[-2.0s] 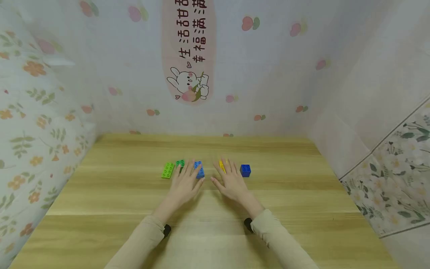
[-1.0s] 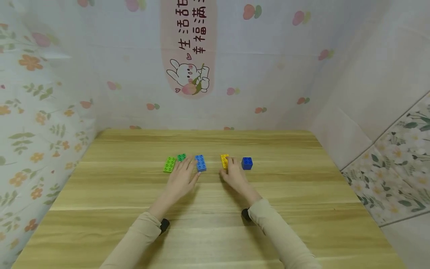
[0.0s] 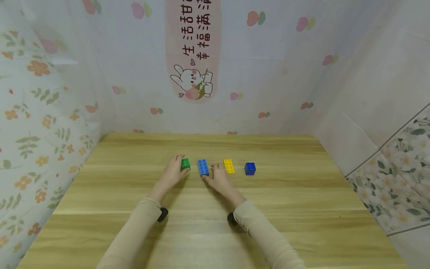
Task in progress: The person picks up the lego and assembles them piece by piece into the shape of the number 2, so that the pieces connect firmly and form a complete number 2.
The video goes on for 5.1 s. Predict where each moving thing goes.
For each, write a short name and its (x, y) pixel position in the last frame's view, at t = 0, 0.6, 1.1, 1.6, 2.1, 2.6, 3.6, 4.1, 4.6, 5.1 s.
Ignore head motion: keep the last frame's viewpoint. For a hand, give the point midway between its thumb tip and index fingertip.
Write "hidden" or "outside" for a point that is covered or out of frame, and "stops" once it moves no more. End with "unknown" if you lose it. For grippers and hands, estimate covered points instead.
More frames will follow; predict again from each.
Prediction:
light blue long lego brick: (204, 167) (204, 167) (203, 167) (206, 166) (212, 166) (212, 172) stops
green square lego brick: (185, 164) (187, 164) (187, 164) (187, 162) (186, 161) (188, 163) (205, 165) (207, 167) stops
left hand: (189, 163) (189, 165) (189, 166) (189, 163) (189, 163) (191, 164) (208, 167) (211, 169) stops
right hand: (209, 171) (206, 172) (206, 172) (211, 170) (217, 168) (218, 173) stops

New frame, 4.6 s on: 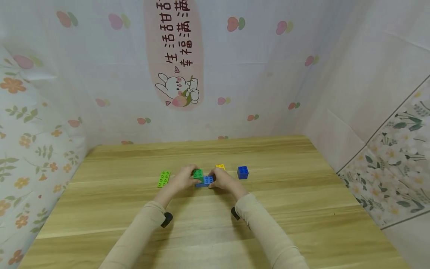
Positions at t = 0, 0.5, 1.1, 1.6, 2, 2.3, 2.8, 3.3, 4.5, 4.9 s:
lime green flat lego plate: (164, 179) (164, 179) (164, 179) (164, 179) (164, 179) (164, 179) (164, 179) (163, 177) (171, 171) (180, 166)
left hand: (202, 177) (202, 178) (203, 179) (203, 179) (201, 180) (193, 178) (174, 174) (166, 182) (171, 177) (180, 172)

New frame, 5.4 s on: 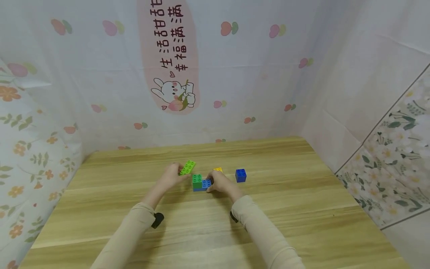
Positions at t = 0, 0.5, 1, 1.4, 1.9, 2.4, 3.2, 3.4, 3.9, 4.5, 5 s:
lime green flat lego plate: (187, 167) (192, 168) (199, 171) (201, 174) stops
left hand: (188, 173) (192, 173) (199, 175) (201, 177) stops
right hand: (208, 186) (208, 186) (208, 186) (207, 185) (208, 185) (209, 186) (227, 171) (234, 169) (245, 171) (244, 175) (242, 176)

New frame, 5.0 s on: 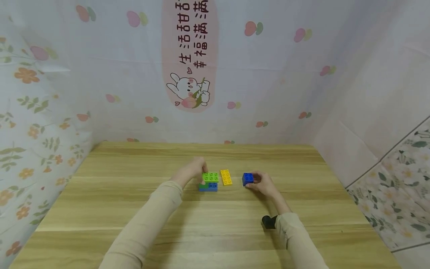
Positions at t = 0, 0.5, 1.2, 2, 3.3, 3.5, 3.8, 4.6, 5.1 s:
dark blue square lego brick: (248, 179) (246, 176) (238, 171) (225, 168) (216, 172) stops
right hand: (251, 180) (249, 177) (242, 172) (227, 170) (217, 175) stops

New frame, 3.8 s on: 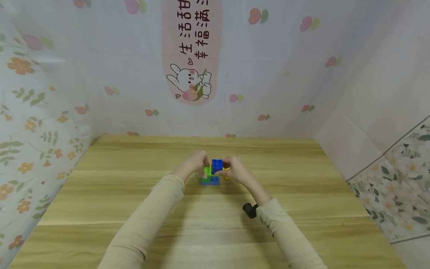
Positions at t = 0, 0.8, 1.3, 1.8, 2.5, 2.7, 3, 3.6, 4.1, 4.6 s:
yellow flat lego plate: (227, 173) (227, 173) (227, 173) (227, 173) (227, 173) (227, 173) (227, 173) (230, 172) (234, 170) (234, 157)
right hand: (218, 172) (218, 172) (219, 172) (219, 175) (220, 170) (221, 171) (230, 172) (231, 177) (237, 176) (239, 162)

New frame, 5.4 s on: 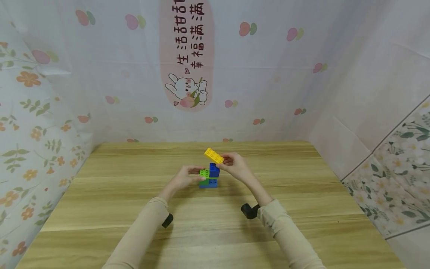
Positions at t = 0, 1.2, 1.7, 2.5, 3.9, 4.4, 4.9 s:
yellow flat lego plate: (214, 155) (211, 164) (210, 164) (209, 165) (215, 162) stops
right hand: (220, 162) (217, 167) (217, 169) (215, 168) (221, 165) stops

